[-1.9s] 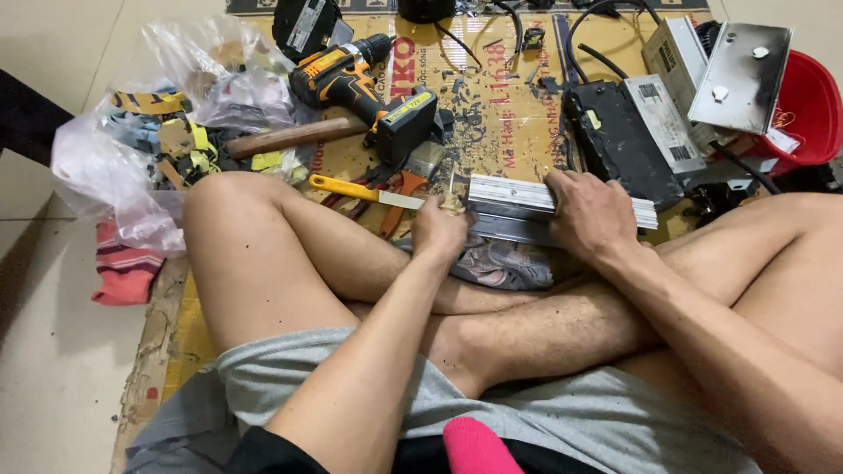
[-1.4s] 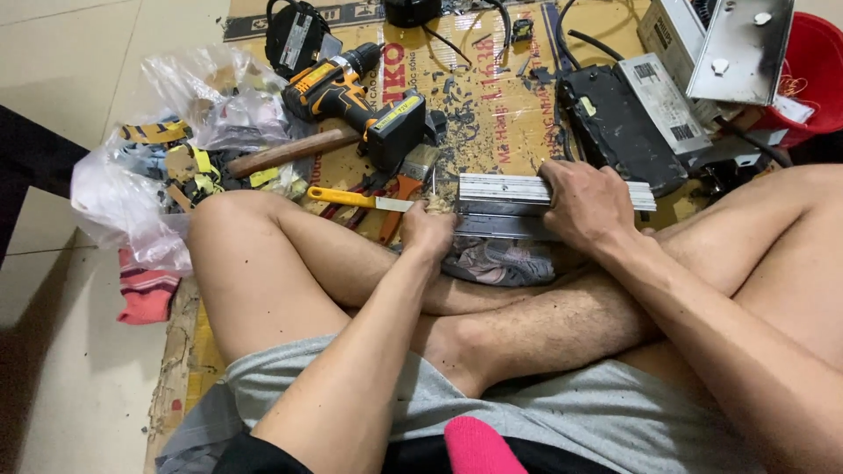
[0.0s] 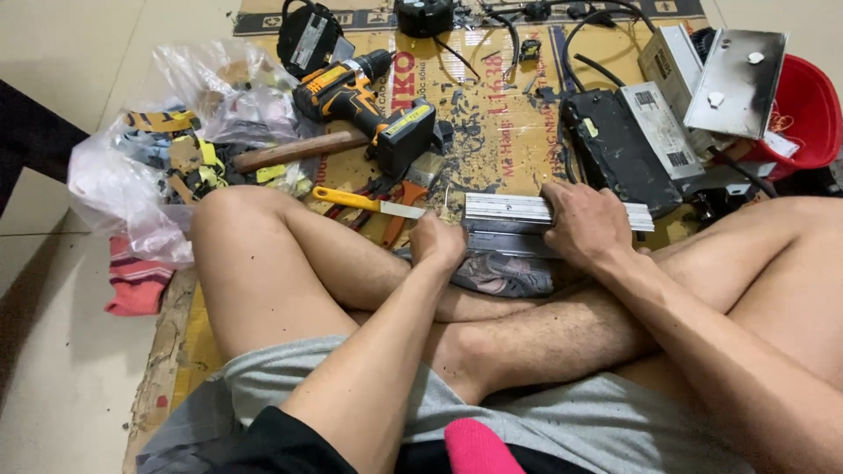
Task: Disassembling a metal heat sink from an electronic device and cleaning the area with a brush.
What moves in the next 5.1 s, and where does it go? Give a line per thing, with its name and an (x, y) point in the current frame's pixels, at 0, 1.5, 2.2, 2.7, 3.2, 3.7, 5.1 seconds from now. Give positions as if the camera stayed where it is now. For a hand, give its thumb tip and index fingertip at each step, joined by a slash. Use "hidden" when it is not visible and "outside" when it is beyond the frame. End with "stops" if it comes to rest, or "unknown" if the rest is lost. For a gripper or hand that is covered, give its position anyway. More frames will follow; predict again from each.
ribbed aluminum heat sink channel: (547, 222) (542, 217) (525, 177) (521, 197) (518, 202) (521, 201) (555, 215)
small thin screwdriver: (447, 211) (448, 216) (454, 215) (478, 231) (476, 212) (455, 193) (449, 238)
left hand: (453, 230)/(441, 219) (456, 240)/(443, 225) (477, 230)/(456, 210) (492, 245)/(491, 233) (481, 240)/(486, 235) (453, 210)/(453, 211) (462, 260)/(456, 264)
right hand: (553, 234)/(552, 213) (617, 196)/(621, 183) (580, 153)/(601, 139) (584, 203)/(578, 189) (569, 226)/(572, 206) (567, 226)/(571, 199) (517, 207)/(518, 192)

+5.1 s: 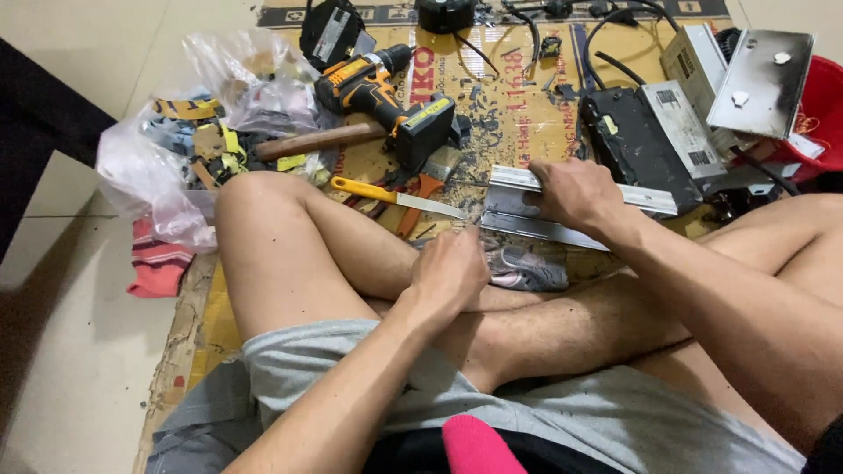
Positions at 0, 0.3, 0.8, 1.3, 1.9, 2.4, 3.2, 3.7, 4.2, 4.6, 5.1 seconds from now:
small thin screwdriver: (468, 228) (474, 225) (478, 222) (482, 220) (470, 208) (467, 207) (469, 217) (476, 216) (483, 216) stops
left hand: (480, 250)/(474, 254) (483, 238)/(482, 243) (488, 229)/(483, 230) (493, 246)/(492, 248) (468, 205)/(466, 206) (468, 205)/(470, 204) (469, 219)/(473, 216) (539, 240)/(530, 238) (480, 219)/(482, 219) stops
right hand: (535, 200)/(537, 185) (526, 199)/(535, 181) (525, 199)/(535, 181) (529, 204)/(534, 183) (536, 202)/(539, 181) (538, 204)/(536, 183) (523, 204)/(530, 185) stops

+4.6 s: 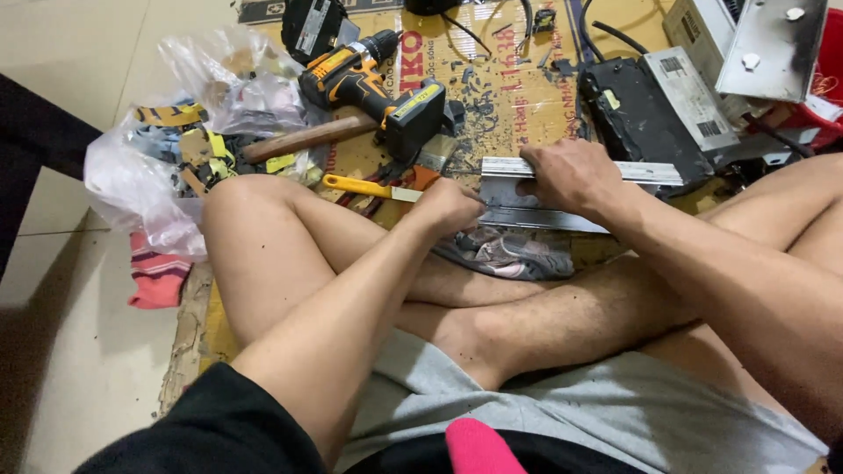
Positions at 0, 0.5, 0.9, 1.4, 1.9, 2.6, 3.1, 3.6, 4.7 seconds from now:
ribbed aluminum heat sink channel: (569, 194) (571, 195) (577, 199) (575, 192) (569, 188) (558, 183) (539, 187) (533, 189) (532, 191)
small thin screwdriver: (482, 204) (482, 206) (499, 208) (523, 211) (492, 210) (514, 183) hidden hidden hidden
left hand: (481, 209)/(482, 210) (480, 210)/(482, 204) (513, 218)/(512, 226) (522, 227)/(530, 227) (500, 223)/(503, 220) (519, 202)/(518, 190) (470, 172)/(471, 175) (479, 194)/(476, 200) (485, 200)/(478, 202)
right hand: (516, 192)/(530, 172) (517, 190)/(532, 172) (525, 191)/(539, 178) (522, 188)/(531, 166) (588, 177)/(593, 168) (583, 193)/(592, 171) (566, 195)/(566, 178) (566, 191)/(563, 173) (561, 196)/(562, 177)

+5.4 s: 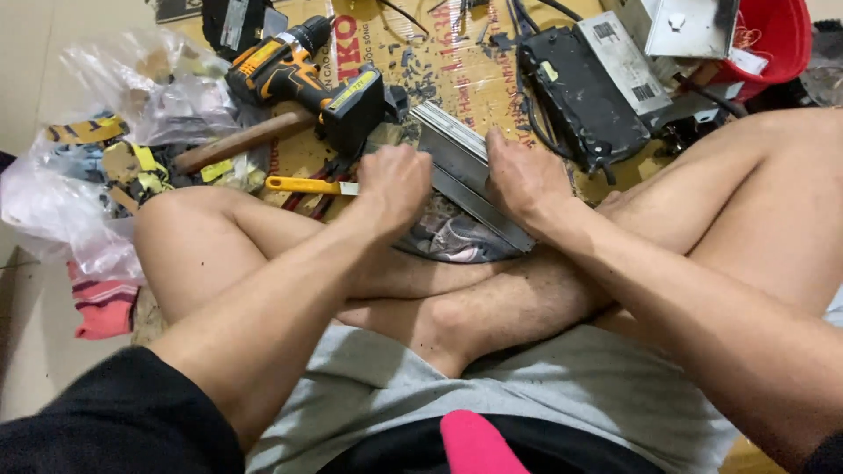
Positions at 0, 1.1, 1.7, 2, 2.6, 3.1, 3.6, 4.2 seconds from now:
left hand: (411, 173)/(411, 184) (402, 175)/(406, 185) (401, 192)/(402, 196) (404, 196)/(412, 196) (411, 203)/(420, 207) (424, 219)/(434, 214) (443, 209)/(443, 215) (449, 213)/(452, 216)
right hand: (504, 175)/(500, 154) (501, 181)/(499, 159) (504, 171)/(497, 153) (507, 176)/(498, 152) (494, 173)/(482, 147) (508, 167)/(501, 144) (502, 172)/(500, 151) (503, 173)/(498, 153)

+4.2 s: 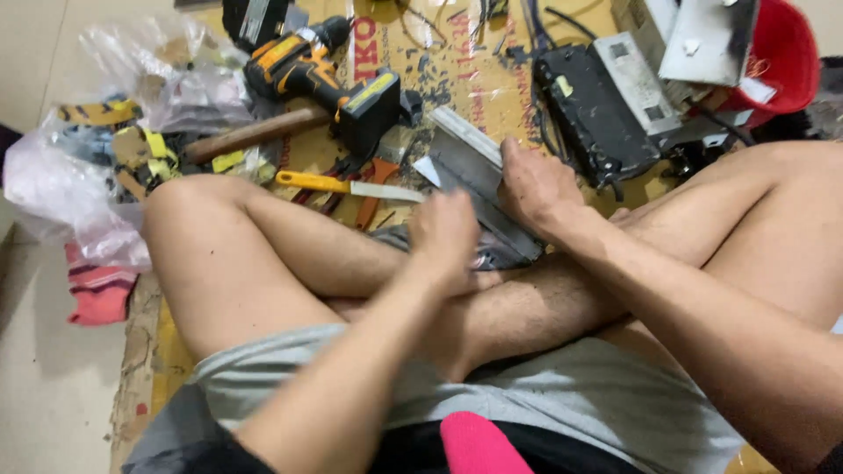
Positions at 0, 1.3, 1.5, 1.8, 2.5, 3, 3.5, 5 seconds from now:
ribbed aluminum heat sink channel: (482, 179) (492, 176) (488, 170) (485, 173) (486, 164) (487, 162) (483, 162) (469, 173)
small thin screwdriver: hidden (459, 205) (432, 174) (447, 191) (485, 232) (477, 234) (474, 221) (420, 176)
left hand: (460, 218)/(462, 222) (464, 222)/(468, 215) (438, 193)/(439, 191) (500, 247)/(500, 245) (492, 237)/(493, 235) (487, 240)/(487, 232) (480, 225)/(476, 221) (413, 198)/(421, 196)
right hand: (515, 183)/(511, 163) (526, 203)/(532, 177) (535, 202)/(537, 180) (526, 195)/(536, 182) (531, 191)/(538, 177) (535, 190)/(541, 169) (530, 187)/(533, 164) (518, 188)/(521, 171)

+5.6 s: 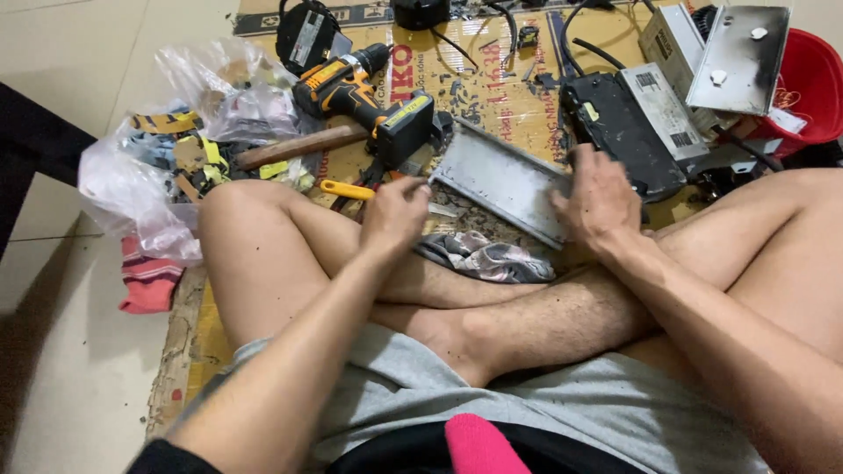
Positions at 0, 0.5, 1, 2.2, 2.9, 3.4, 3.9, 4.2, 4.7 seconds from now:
ribbed aluminum heat sink channel: (506, 182) (512, 181) (515, 171) (497, 185) (482, 164) (478, 161) (521, 155) stops
small thin screwdriver: (425, 186) (453, 213) (443, 209) (467, 233) (466, 230) (465, 227) hidden hidden hidden
left hand: (423, 189)/(427, 184) (453, 224)/(454, 211) (447, 226)/(444, 208) (469, 268)/(468, 259) (461, 269)/(463, 260) (465, 259)/(468, 256) (469, 228)/(474, 208) (478, 172)/(481, 173) (505, 192)/(498, 187)
right hand: (557, 195)/(570, 163) (467, 212)/(475, 236) (491, 179)/(478, 187) (508, 224)/(532, 169) (498, 235)/(509, 163) (500, 240)/(494, 166) (590, 198)/(565, 161) (591, 196)/(565, 162) (586, 198)/(565, 168)

